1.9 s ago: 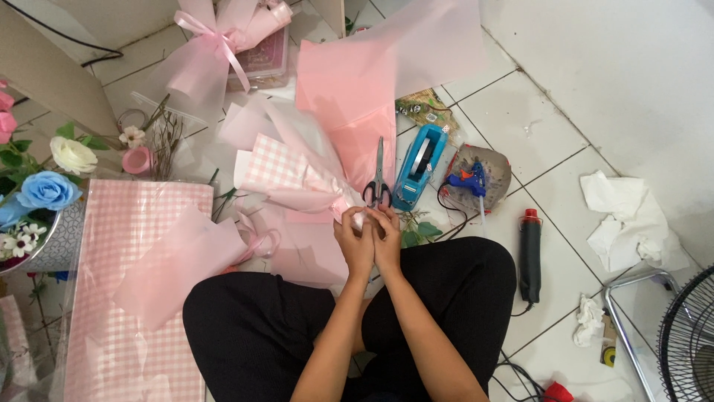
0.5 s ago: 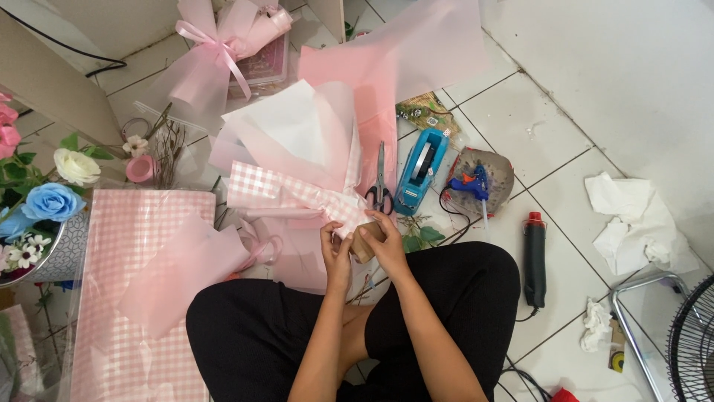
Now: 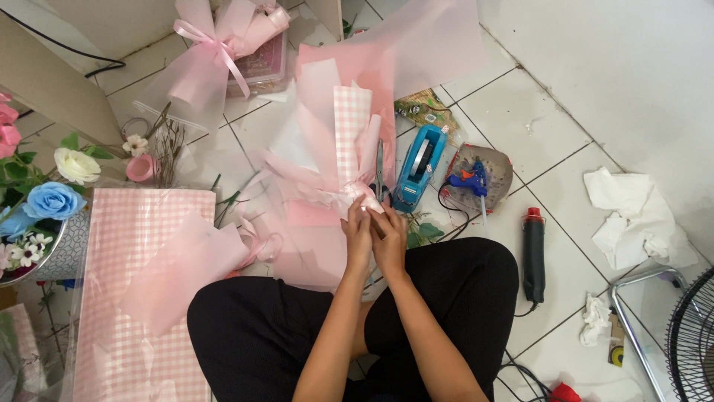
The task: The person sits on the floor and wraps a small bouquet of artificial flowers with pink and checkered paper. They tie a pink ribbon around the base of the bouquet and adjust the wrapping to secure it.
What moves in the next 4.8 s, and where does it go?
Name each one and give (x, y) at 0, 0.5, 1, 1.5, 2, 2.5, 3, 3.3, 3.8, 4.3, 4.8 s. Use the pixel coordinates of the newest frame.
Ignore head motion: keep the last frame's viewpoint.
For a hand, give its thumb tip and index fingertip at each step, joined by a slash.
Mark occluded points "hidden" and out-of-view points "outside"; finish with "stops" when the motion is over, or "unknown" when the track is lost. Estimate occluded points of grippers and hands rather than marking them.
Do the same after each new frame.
bouquet with red rose in pink and checkered wrap: (335, 156) (326, 145) (324, 167) (313, 203) (321, 203) (315, 199) (294, 211) (289, 223) stops
left hand: (364, 210)/(363, 195) (373, 191)/(345, 201) (372, 216)/(344, 226) (362, 248)/(336, 256) (360, 255)/(335, 259) (351, 249)/(329, 250) (327, 248)/(317, 248) (319, 249)/(307, 255) (318, 248)/(320, 233) (325, 248)/(321, 237) (329, 248)/(320, 243)
right hand: (368, 224)/(370, 207) (377, 221)/(377, 209) (395, 207)/(404, 200) (399, 212)/(413, 206) (404, 202)/(406, 204) (405, 206)/(410, 207) (346, 241)/(355, 221) (335, 252)/(333, 231) (339, 254)/(345, 230) (347, 233)/(363, 203) (343, 235)/(359, 201)

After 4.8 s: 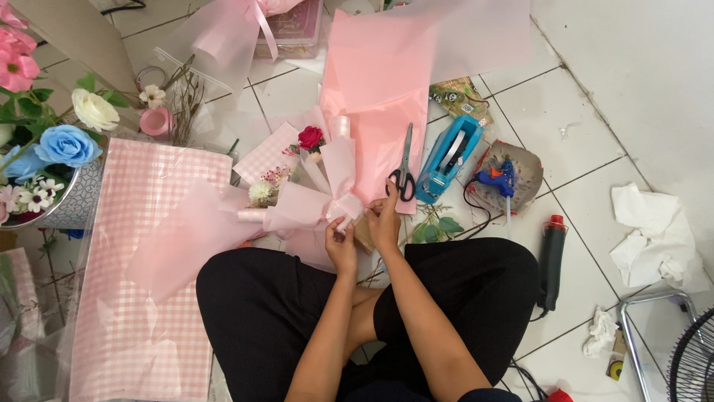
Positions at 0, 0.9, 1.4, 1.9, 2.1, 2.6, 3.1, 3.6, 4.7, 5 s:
bouquet with red rose in pink and checkered wrap: (312, 188) (304, 159) (303, 151) (302, 151) (302, 149) (328, 143) (308, 141) (297, 145) (327, 134) (330, 147)
left hand: (350, 224)/(341, 218) (346, 211)/(339, 212) (342, 213)/(336, 214) (340, 214)/(335, 215) (342, 216)/(334, 217) (361, 212)/(353, 208) (361, 212)/(338, 214) (358, 216)/(336, 216) (337, 219)/(333, 209) (331, 227)/(325, 219)
right hand: (368, 212)/(390, 181) (374, 207)/(400, 190) (378, 193)/(362, 201) (368, 204)/(368, 202) (367, 206)/(366, 207) (380, 205)/(382, 207) (371, 208)/(372, 203) (365, 210)/(367, 201) (363, 214)/(372, 197) (349, 224)/(357, 208)

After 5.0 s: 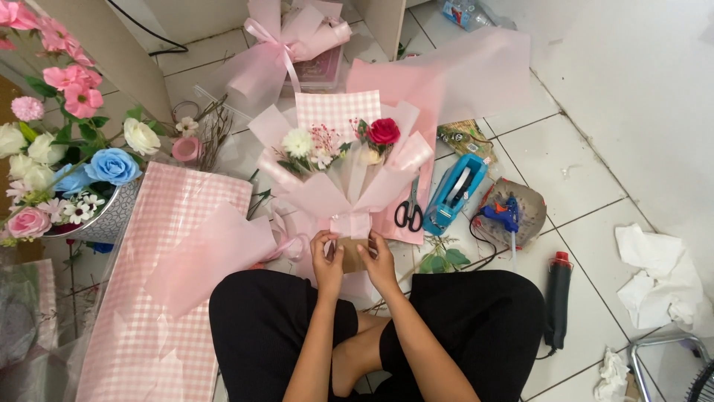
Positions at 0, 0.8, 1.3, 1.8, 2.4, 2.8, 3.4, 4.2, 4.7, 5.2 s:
bouquet with red rose in pink and checkered wrap: (344, 173) (335, 191) (405, 147) (441, 149) (459, 148) (422, 143) (336, 182) stops
small translucent pink wrapping sheet: (355, 285) (355, 285) (325, 253) (332, 234) (276, 203) (308, 202) (320, 251) (349, 265) (395, 231) (400, 222)
left hand: (342, 247)/(336, 239) (348, 249)/(346, 238) (328, 241)/(322, 226) (313, 228)/(309, 230) (231, 208)/(218, 203) (325, 239)/(317, 221) (360, 270)/(366, 266) (312, 235)/(315, 225) (341, 242)/(336, 228) (354, 242)/(341, 217)
right hand: (358, 245)/(367, 231) (356, 242)/(370, 227) (414, 217)/(428, 203) (447, 218)/(460, 208) (453, 217)/(464, 209) (423, 216)/(436, 199) (367, 237)/(373, 216) (378, 240)/(384, 244) (446, 218)/(443, 218) (370, 264)/(370, 266)

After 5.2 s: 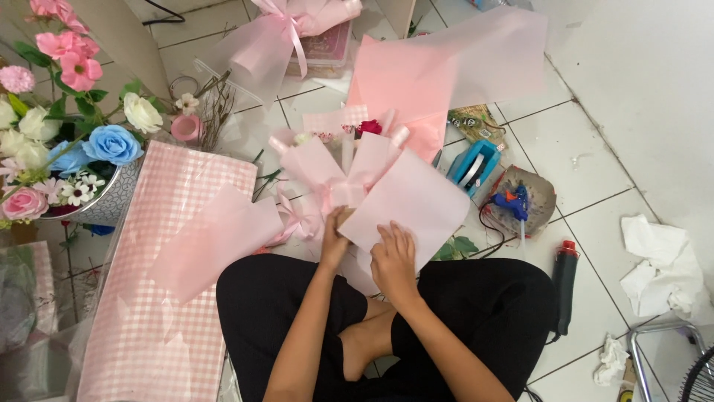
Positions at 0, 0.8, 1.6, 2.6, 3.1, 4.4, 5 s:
bouquet with red rose in pink and checkered wrap: (344, 165) (355, 168) (362, 163) (340, 183) (338, 185) (335, 169) (335, 170)
small translucent pink wrapping sheet: (407, 212) (409, 232) (355, 256) (360, 251) (360, 261) (359, 245) (368, 241)
left hand: (358, 232)/(344, 205) (362, 228)/(350, 220) (309, 236)/(313, 211) (322, 247)/(322, 221) (335, 251)/(328, 212) (363, 234)/(345, 204) (359, 227)/(346, 201)
right hand: (375, 255)/(375, 256) (361, 220)/(376, 211) (356, 235)/(374, 214) (375, 249)/(378, 228) (347, 272)/(363, 228) (355, 221)/(348, 208) (383, 221)/(381, 210)

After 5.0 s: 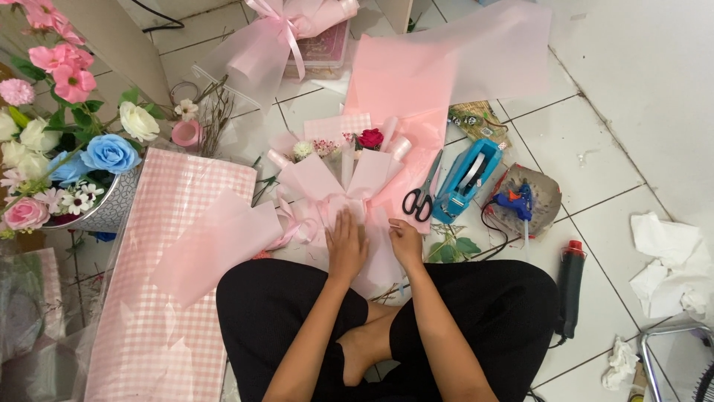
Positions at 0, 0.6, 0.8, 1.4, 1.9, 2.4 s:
left hand: (366, 238)/(352, 212) (376, 249)/(359, 220) stops
right hand: (390, 230)/(389, 219) (393, 232)/(394, 223) (396, 231)/(396, 222) (397, 228)/(398, 218) (398, 227)/(401, 218) (468, 198)/(470, 201)

